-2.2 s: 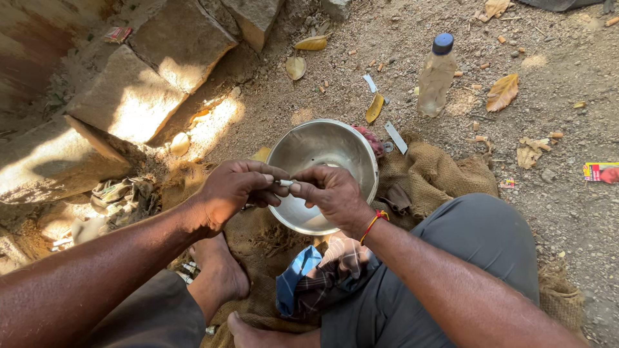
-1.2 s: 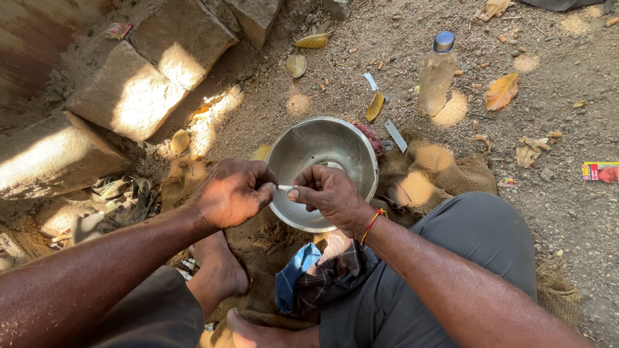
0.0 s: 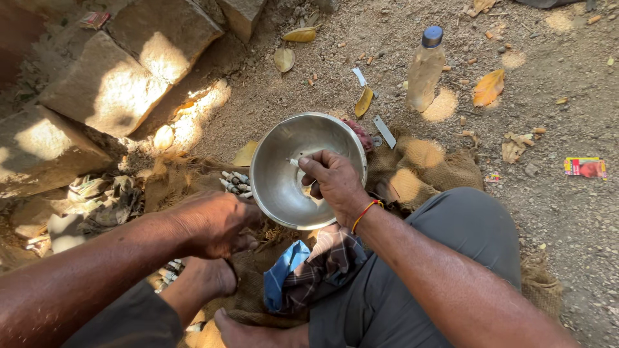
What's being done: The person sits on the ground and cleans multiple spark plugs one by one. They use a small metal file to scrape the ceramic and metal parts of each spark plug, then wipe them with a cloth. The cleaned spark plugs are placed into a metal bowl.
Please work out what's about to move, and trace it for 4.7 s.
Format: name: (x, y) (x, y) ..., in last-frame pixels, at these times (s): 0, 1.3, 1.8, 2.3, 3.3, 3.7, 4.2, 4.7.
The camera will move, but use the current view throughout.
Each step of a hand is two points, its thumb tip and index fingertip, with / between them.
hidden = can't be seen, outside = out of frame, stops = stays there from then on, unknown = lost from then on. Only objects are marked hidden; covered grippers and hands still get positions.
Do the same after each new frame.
white ceramic spark plug: (297, 162) (297, 171) (290, 173) (287, 175) (299, 157) (332, 153) (337, 154) (338, 133)
blue and brown plaid cloth: (309, 269) (305, 209) (302, 209) (300, 210) (292, 211) (292, 214) (285, 221) (272, 236)
stainless steel bowl: (309, 170) (309, 170) (309, 170) (309, 170) (309, 170) (306, 170) (298, 157) (290, 127)
left hand: (253, 246)/(258, 226) (288, 177)/(289, 173) (278, 175)/(287, 175) (276, 176)/(283, 167) (256, 175)/(261, 176) (263, 194)/(262, 195) (243, 208)/(244, 207) (215, 222)/(182, 221)
right hand: (301, 161)/(300, 167) (304, 158)/(306, 175) (295, 165)/(295, 168) (295, 165)/(296, 170) (304, 159)/(308, 157) (328, 153)/(338, 150) (334, 154)/(344, 149) (341, 136)/(349, 129)

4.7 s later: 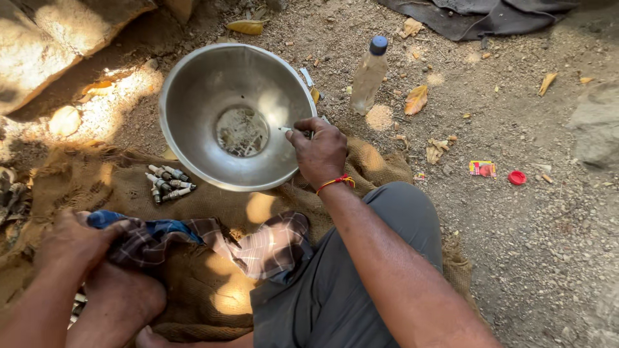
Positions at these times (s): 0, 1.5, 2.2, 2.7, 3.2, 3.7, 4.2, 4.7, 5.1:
white ceramic spark plug: (287, 130) (295, 129) (259, 111) (234, 128) (292, 132) (304, 146) (269, 132) (227, 116) (231, 144)
blue and brown plaid cloth: (198, 240) (285, 234) (319, 228) (319, 209) stops
stainless steel bowl: (238, 117) (245, 121) (197, 119) (185, 160) (249, 160) (257, 158) (239, 145) stops
left hand: (122, 225)/(70, 225) (314, 281)/(319, 277) (315, 236)/(311, 187) (307, 237)/(304, 194) (286, 267)/(289, 236) (274, 256)/(270, 233) (270, 229)/(276, 231) (262, 208)/(273, 208) (218, 167)/(225, 155)
right hand: (290, 132)/(297, 127) (295, 129)/(305, 121) (259, 113)/(266, 102) (237, 130)/(238, 117) (292, 138)/(296, 124) (305, 141)/(308, 134) (252, 103)/(253, 97) (228, 115)/(227, 106) (232, 142)/(238, 138)

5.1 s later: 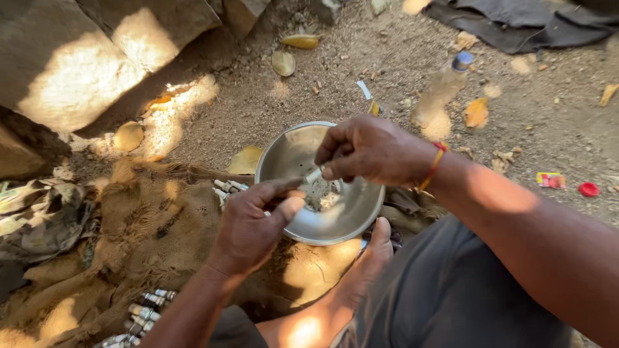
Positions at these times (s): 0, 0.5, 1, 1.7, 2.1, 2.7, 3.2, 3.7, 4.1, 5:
white ceramic spark plug: (314, 175) (317, 186) (315, 187) (307, 187) (289, 184) (282, 188) (293, 184) (306, 187) (302, 184) (298, 202)
folded brown sandpaper piece: hidden hidden hidden hidden hidden (422, 213) (422, 213) (422, 213) (450, 187) (314, 177)
left hand: (297, 203)/(297, 185) (308, 202)/(307, 194) (306, 196)/(303, 201) (291, 189)/(292, 203) (283, 188)/(290, 182) (271, 181)/(285, 172) (292, 189)/(306, 180) (303, 198)/(311, 182) (296, 193)/(306, 178) (293, 198)/(301, 197)
right hand: (321, 174)/(319, 166) (323, 188)/(313, 175) (319, 169)/(337, 186) (316, 172)/(327, 181) (301, 183)/(300, 187) (481, 187)/(473, 183) (465, 225)/(450, 206) (434, 220)/(423, 202) (481, 187)/(473, 181) (345, 172)/(338, 172)

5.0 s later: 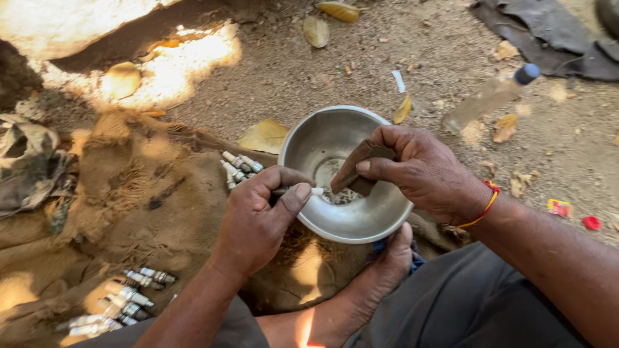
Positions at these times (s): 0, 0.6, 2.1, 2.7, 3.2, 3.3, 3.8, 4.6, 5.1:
white ceramic spark plug: (308, 191) (315, 202) (312, 199) (314, 200) (317, 201) (317, 202) (315, 192) (313, 193) (309, 196)
folded brown sandpaper piece: (362, 164) (331, 193) (321, 207) (321, 202) (316, 198) (321, 211) (331, 224) (339, 205) (339, 202)
left hand: (305, 188)/(311, 187) (314, 192)/(315, 196) (310, 187)/(307, 201) (307, 182)/(318, 205) (315, 187)/(305, 209) (317, 189)/(307, 207) (307, 192)/(318, 182) (322, 203)/(320, 188) (317, 202)/(317, 196)
right hand: (362, 166)/(353, 165) (342, 187)/(338, 180) (324, 209)/(330, 198) (326, 208)/(337, 198) (328, 210)/(334, 197) (328, 210)/(335, 198) (321, 218)/(341, 207) (331, 210)/(347, 203) (331, 207)/(346, 203)

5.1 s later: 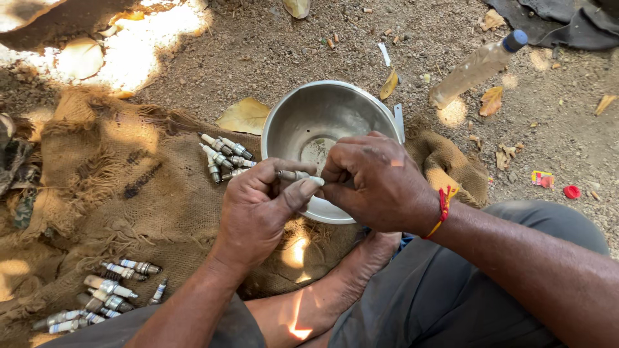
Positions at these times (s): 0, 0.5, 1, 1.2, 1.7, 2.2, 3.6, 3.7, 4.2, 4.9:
white ceramic spark plug: (301, 177) (298, 177) (288, 160) (297, 165) (301, 173) (299, 168) (303, 167) (305, 168) (294, 180) (309, 188)
folded brown sandpaper piece: (337, 182) (337, 183) (328, 167) (329, 147) (330, 169) (327, 167) (319, 191) (321, 195) (321, 212) (324, 210)
left hand: (310, 183)/(310, 176) (314, 185)/(313, 173) (295, 167)/(301, 150) (296, 175)/(300, 146) (301, 174)/(297, 163) (300, 169)/(296, 163) (308, 174)/(310, 165) (308, 177)/(317, 161) (314, 182)/(300, 177) (313, 174)/(297, 186)
right hand: (324, 188)/(341, 183) (324, 188)/(339, 183) (327, 174)/(333, 166) (336, 157)/(341, 145) (318, 181)/(324, 164) (318, 183)/(310, 163) (317, 190)/(321, 185) (318, 190)/(316, 188) (314, 203)/(323, 205) (315, 199)/(332, 202)

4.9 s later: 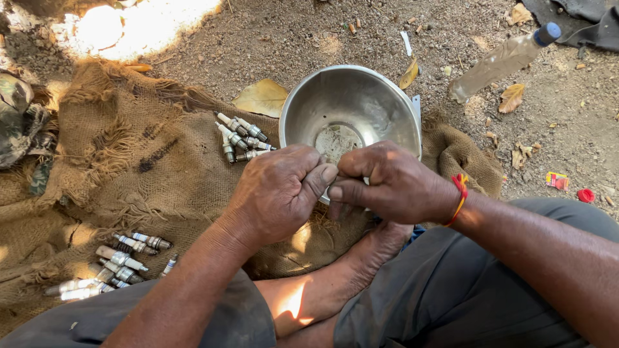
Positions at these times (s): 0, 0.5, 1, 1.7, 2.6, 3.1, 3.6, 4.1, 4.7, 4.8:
white ceramic spark plug: (327, 182) (323, 172) (321, 189) hidden (322, 179) (327, 186) (328, 180) (311, 173) (324, 178) (323, 180)
folded brown sandpaper piece: (340, 205) (343, 204) (332, 194) (334, 199) (339, 185) (346, 189) (343, 182) (338, 194) (341, 177) (342, 181)
left hand: (333, 168)/(314, 179) (330, 168)/(318, 177) (322, 164)/(306, 186) (332, 171)/(310, 178) (319, 166)/(307, 197) (326, 167)/(310, 189) (328, 165)/(312, 182) (329, 167)/(316, 178) (323, 167)/(308, 191) (324, 168)/(305, 193)
right hand: (332, 193)/(348, 197) (332, 184)/(338, 200) (332, 183)/(338, 187) (334, 186)/(332, 184) (334, 189)/(337, 178) (337, 194)/(341, 183) (335, 189)/(343, 179) stops

